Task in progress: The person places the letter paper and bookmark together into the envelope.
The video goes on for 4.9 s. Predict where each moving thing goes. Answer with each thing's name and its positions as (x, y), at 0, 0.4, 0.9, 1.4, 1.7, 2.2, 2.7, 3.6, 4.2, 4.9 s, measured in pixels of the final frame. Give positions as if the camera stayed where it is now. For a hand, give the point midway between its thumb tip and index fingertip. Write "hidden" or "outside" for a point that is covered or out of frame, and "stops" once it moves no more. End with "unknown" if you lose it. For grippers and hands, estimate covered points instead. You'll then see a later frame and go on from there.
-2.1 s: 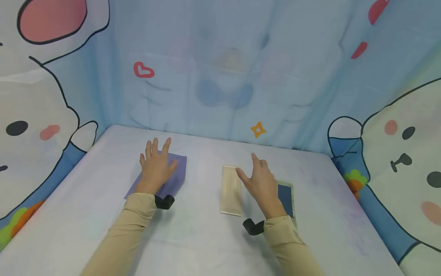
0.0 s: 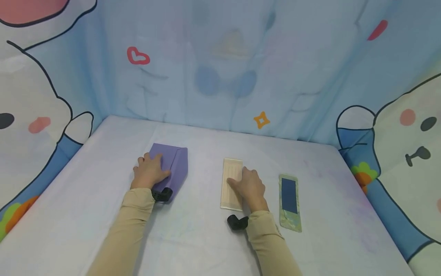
cream letter paper: (232, 184) (232, 184) (232, 184) (233, 184) (233, 185) (229, 183) (225, 177) (221, 171) (221, 169) (216, 169)
right hand: (248, 174) (248, 174) (249, 172) (252, 173) (251, 173) (249, 173) (246, 168) (243, 166) (242, 166) (236, 166)

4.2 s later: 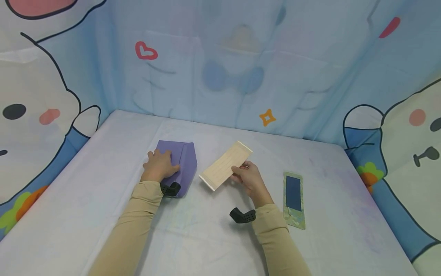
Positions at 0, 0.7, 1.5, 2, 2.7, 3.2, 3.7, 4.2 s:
cream letter paper: (226, 166) (221, 165) (215, 163) (206, 166) (200, 170) (199, 171) (196, 168) (194, 168)
right hand: (247, 164) (241, 163) (233, 165) (226, 171) (220, 174) (217, 170) (212, 169) (210, 170)

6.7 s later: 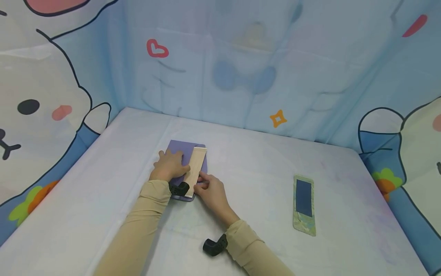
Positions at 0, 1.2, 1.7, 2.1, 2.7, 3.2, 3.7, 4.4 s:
purple envelope: (183, 166) (187, 169) (190, 170) (192, 171) (194, 172) stops
left hand: (199, 159) (202, 161) (205, 162) (207, 163) (209, 164) stops

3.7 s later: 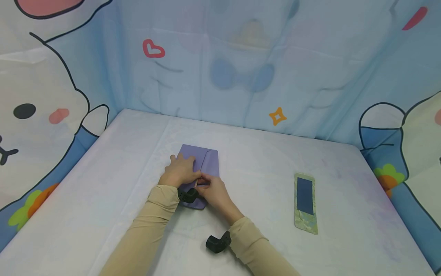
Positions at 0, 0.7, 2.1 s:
right hand: (209, 180) (215, 178) (219, 174)

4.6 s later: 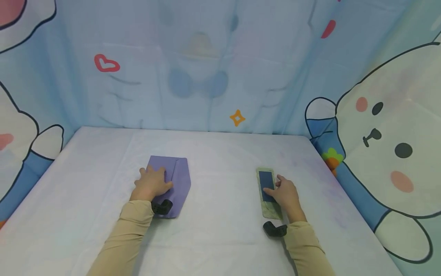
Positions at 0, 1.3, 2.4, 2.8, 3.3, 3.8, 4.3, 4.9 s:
green and blue bookmark: (268, 192) (263, 194) (250, 189) (241, 186) (234, 176) (224, 171) (216, 168) (205, 171)
right hand: (283, 181) (280, 182) (270, 176) (261, 172) (256, 163) (246, 160) (240, 158) (229, 163)

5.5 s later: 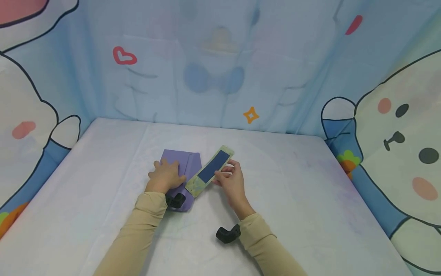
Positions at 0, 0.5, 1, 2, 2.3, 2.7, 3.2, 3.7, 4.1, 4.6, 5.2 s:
green and blue bookmark: (209, 171) (204, 174) (200, 176) (196, 181) (195, 181) (193, 181) stops
right hand: (233, 165) (226, 168) (222, 169) (219, 170) (218, 170) (216, 172) (213, 174) (212, 176) (210, 177) (208, 177) (207, 178)

